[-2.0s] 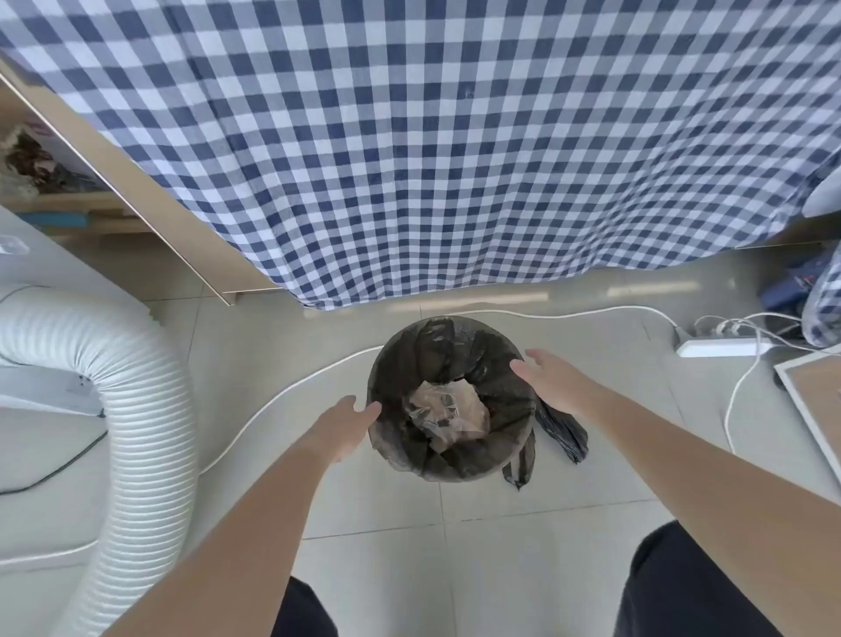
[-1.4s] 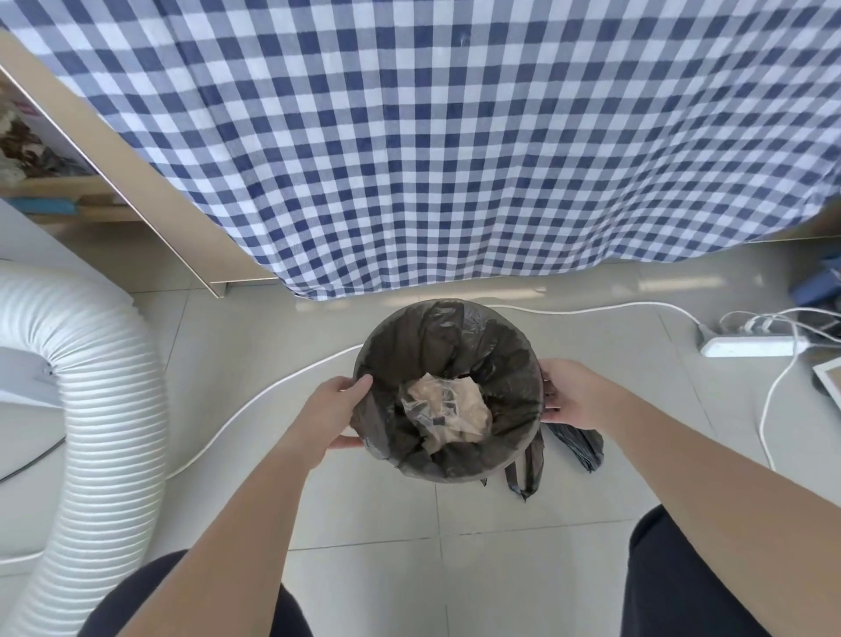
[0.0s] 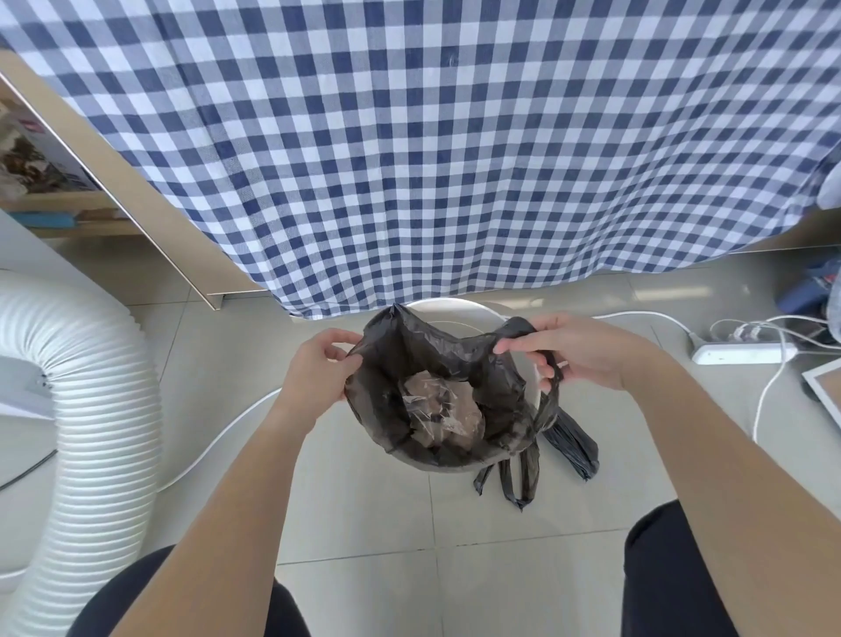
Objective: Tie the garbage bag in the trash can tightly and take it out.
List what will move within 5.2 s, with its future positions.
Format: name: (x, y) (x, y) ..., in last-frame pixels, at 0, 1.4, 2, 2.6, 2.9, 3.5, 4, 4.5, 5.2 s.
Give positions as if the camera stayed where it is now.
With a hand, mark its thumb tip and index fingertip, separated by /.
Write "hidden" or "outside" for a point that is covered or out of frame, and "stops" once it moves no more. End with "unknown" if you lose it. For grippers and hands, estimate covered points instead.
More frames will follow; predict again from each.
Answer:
black garbage bag with trash: (447, 391) (453, 383) (450, 370) (453, 376) (457, 389) (454, 405) (455, 408) (454, 402) (457, 394)
left hand: (358, 356)/(362, 345) (347, 356)/(351, 365) (333, 286)/(324, 285) (427, 274)/(429, 275) (422, 292)/(403, 234) (418, 286)/(425, 254) (445, 345)/(463, 295) (426, 322)/(441, 348) (440, 333)/(435, 354)
right hand: (511, 347)/(497, 354) (553, 333)/(562, 341) (538, 258)/(550, 280) (522, 264)/(504, 239) (506, 281)/(496, 222) (464, 302)/(457, 307) (448, 313)/(437, 325) (483, 307)/(479, 314) (491, 294)/(483, 301)

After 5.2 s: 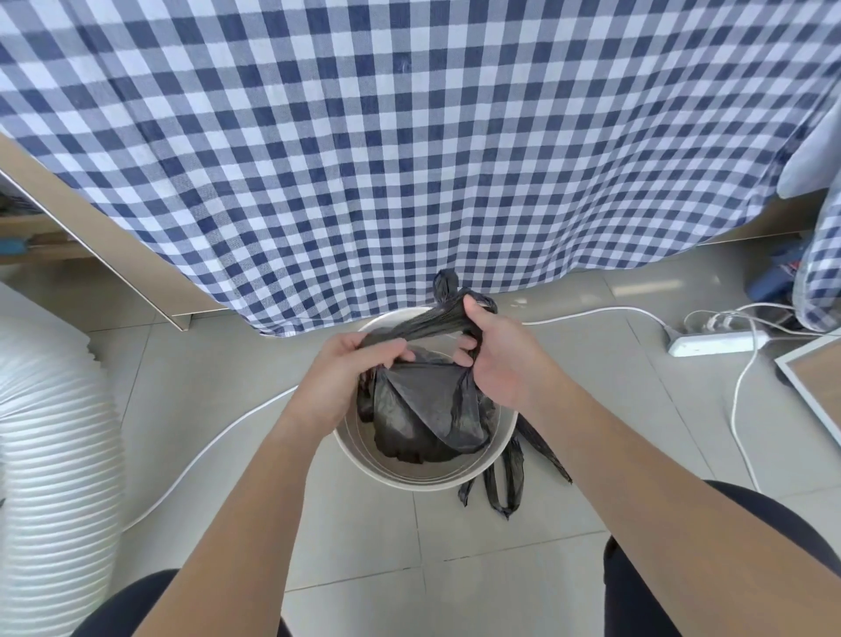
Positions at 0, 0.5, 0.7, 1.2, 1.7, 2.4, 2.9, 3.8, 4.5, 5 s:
black garbage bag with trash: (427, 410) (431, 427) (433, 427) (426, 435) (420, 433) (415, 427) (412, 391) (429, 394) (407, 428) (445, 347)
left hand: (406, 347)/(402, 369) (403, 352)/(397, 381) (388, 330)/(399, 361) (402, 339)/(415, 370) (425, 363)/(424, 388) (388, 335)/(409, 344) (306, 323)/(324, 328) (303, 323)/(311, 335) (330, 353)/(334, 352) (334, 396)/(346, 377)
right hand: (458, 303)/(451, 310) (472, 298)/(438, 302) (466, 340)/(445, 330) (436, 347)/(421, 354) (441, 321)/(420, 329) (420, 353)/(401, 336) (451, 334)/(443, 351) (499, 320)/(486, 328) (424, 415)/(431, 398) (469, 305)/(475, 309)

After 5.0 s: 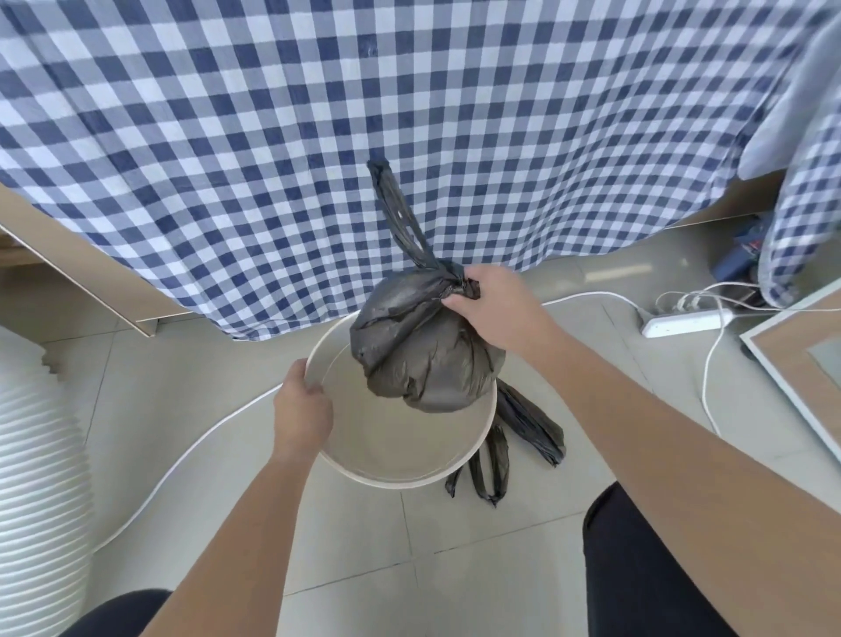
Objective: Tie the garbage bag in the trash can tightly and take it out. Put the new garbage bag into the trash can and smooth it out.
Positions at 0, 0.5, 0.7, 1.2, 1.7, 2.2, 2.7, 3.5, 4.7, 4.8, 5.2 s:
black garbage bag with trash: (424, 339) (702, 286) (723, 338) (672, 394) (603, 432) stops
empty black garbage bag: (513, 431) (513, 431) (513, 431) (513, 431) (513, 431) (513, 431) (518, 386) (408, 270) (385, 351) (395, 348) (416, 365)
white round trash can: (401, 401) (387, 383) (387, 383) (389, 384) (390, 386) (395, 386) (393, 393) (405, 394) stops
left hand: (313, 395)/(325, 375) (302, 393)/(312, 381) (302, 394)/(311, 378) (306, 400)/(312, 385) (309, 399)/(314, 384) (312, 404)/(318, 387) (310, 400)/(319, 382) (320, 395)/(324, 372) (291, 357)/(308, 333) (264, 363)/(295, 329) (364, 327)/(355, 327)
right hand: (447, 295)/(453, 299) (593, 274)/(590, 266) (624, 332)/(621, 327) (609, 407)/(612, 398) (547, 385)/(546, 356) (515, 434)/(520, 393) (534, 395)/(527, 389) (437, 349)/(424, 323) (465, 291)/(451, 285) (490, 287)/(474, 275) (479, 308)/(457, 283)

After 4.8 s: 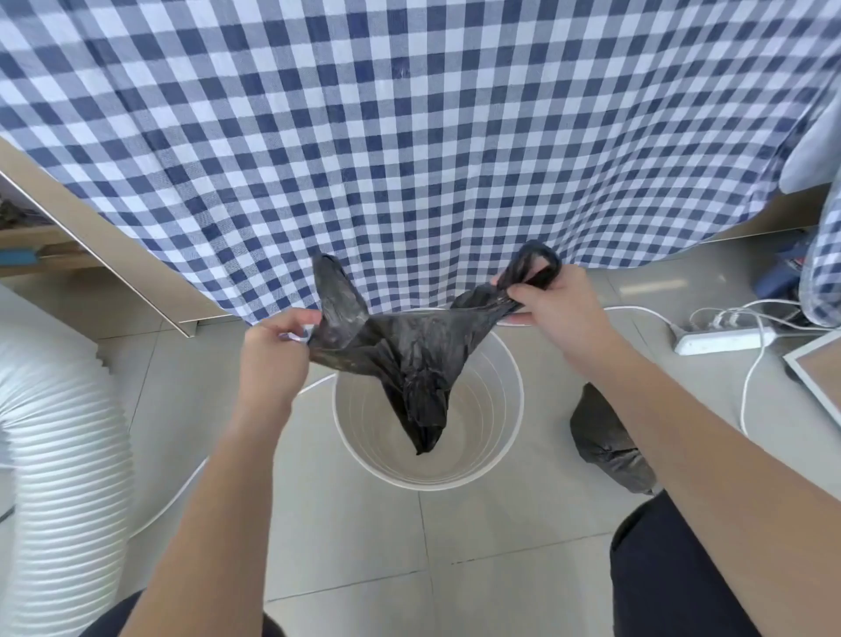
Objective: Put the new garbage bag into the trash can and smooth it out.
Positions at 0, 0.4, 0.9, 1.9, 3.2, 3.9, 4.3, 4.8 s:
empty black garbage bag: (418, 352) (438, 369) (411, 374) (420, 406) (444, 376) (432, 354) (430, 367) (431, 366)
left hand: (294, 363)/(324, 332) (389, 332)/(381, 332) (282, 304)/(282, 321) (382, 379)/(373, 313) (352, 342)/(364, 352) (359, 304)/(357, 315) (364, 322)/(368, 348) (338, 388)/(348, 388)
right hand: (513, 297)/(497, 284) (502, 317)/(480, 292) (508, 355)/(507, 316) (437, 364)/(448, 376) (493, 341)/(490, 356) (477, 299)/(486, 320) (481, 332)/(477, 347) (517, 358)/(513, 359)

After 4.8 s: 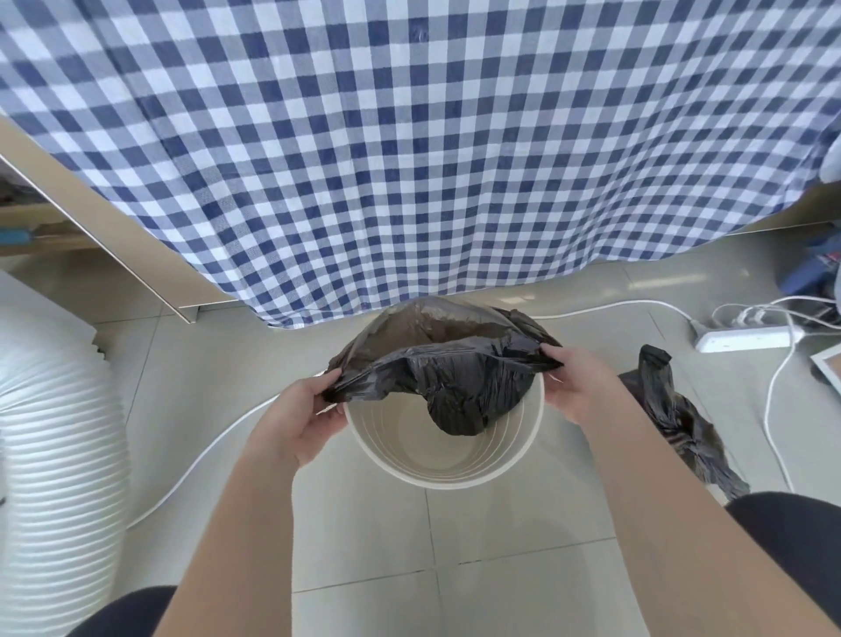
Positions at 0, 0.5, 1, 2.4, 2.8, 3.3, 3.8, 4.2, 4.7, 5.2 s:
empty black garbage bag: (444, 360) (449, 367) (441, 353) (440, 358) (435, 368) (429, 372) (427, 401) (433, 403) stops
white round trash can: (443, 394) (453, 393) (440, 377) (437, 365) (434, 369) (430, 372) (436, 401) stops
left hand: (345, 381)/(355, 381) (344, 392)/(354, 396) (340, 393)/(346, 400) (343, 390)/(366, 394) (345, 404)/(361, 411) (318, 375)/(315, 378) (349, 375)/(334, 344) (377, 417)/(373, 391) (388, 419)/(396, 417) (402, 453)/(393, 366)
right hand: (536, 354)/(532, 354) (544, 360)/(531, 366) (541, 353)/(523, 358) (522, 393)/(505, 380) (512, 398)/(493, 389) (531, 358)/(538, 347) (485, 357)/(471, 338) (479, 431)/(479, 407) (473, 410)/(465, 399) (455, 471)/(449, 374)

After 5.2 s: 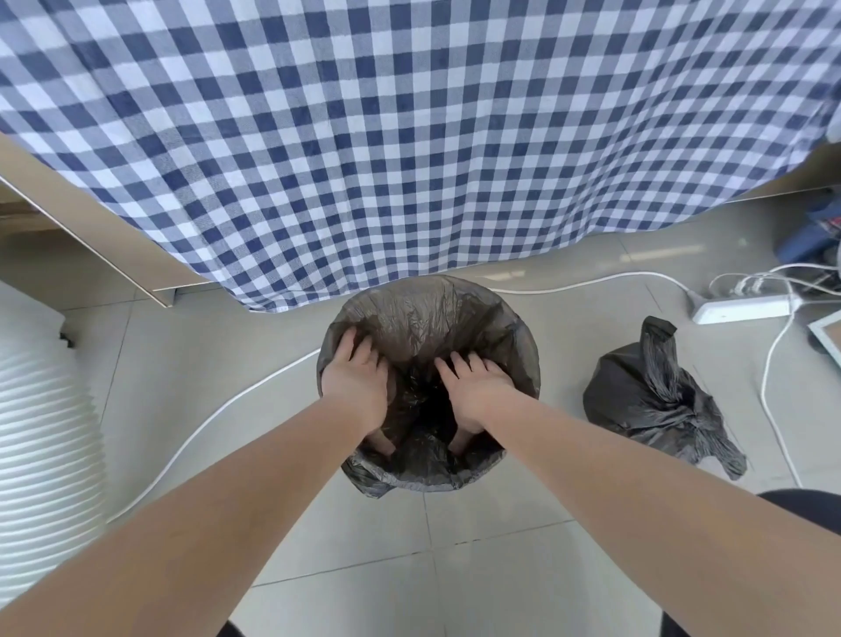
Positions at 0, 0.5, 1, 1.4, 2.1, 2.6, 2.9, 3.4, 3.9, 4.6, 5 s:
empty black garbage bag: (428, 385) (427, 385) (426, 382) (428, 382) (431, 383) (428, 383) (429, 379) (432, 379) (438, 376) (437, 378) (423, 359)
white round trash can: (428, 385) (428, 385) (428, 385) (428, 385) (428, 385) (428, 385) (428, 385) (428, 385) (438, 376) (437, 378) (423, 359)
left hand: (394, 437)/(382, 346) (409, 420)/(399, 375) (405, 431)/(393, 353) (410, 417)/(419, 376) (416, 426)/(405, 357) (390, 407)/(388, 363) (417, 420)/(400, 361) (417, 364)/(441, 360) (335, 325)/(361, 344) (321, 365)/(340, 377) (281, 367)/(302, 360)
right hand: (450, 453)/(441, 352) (454, 429)/(453, 374) (446, 437)/(454, 366) (449, 436)/(440, 369) (451, 433)/(450, 362) (465, 437)/(467, 382) (451, 430)/(460, 374) (470, 364)/(440, 364) (516, 279)/(502, 285) (522, 299)/(498, 319) (532, 315)/(503, 333)

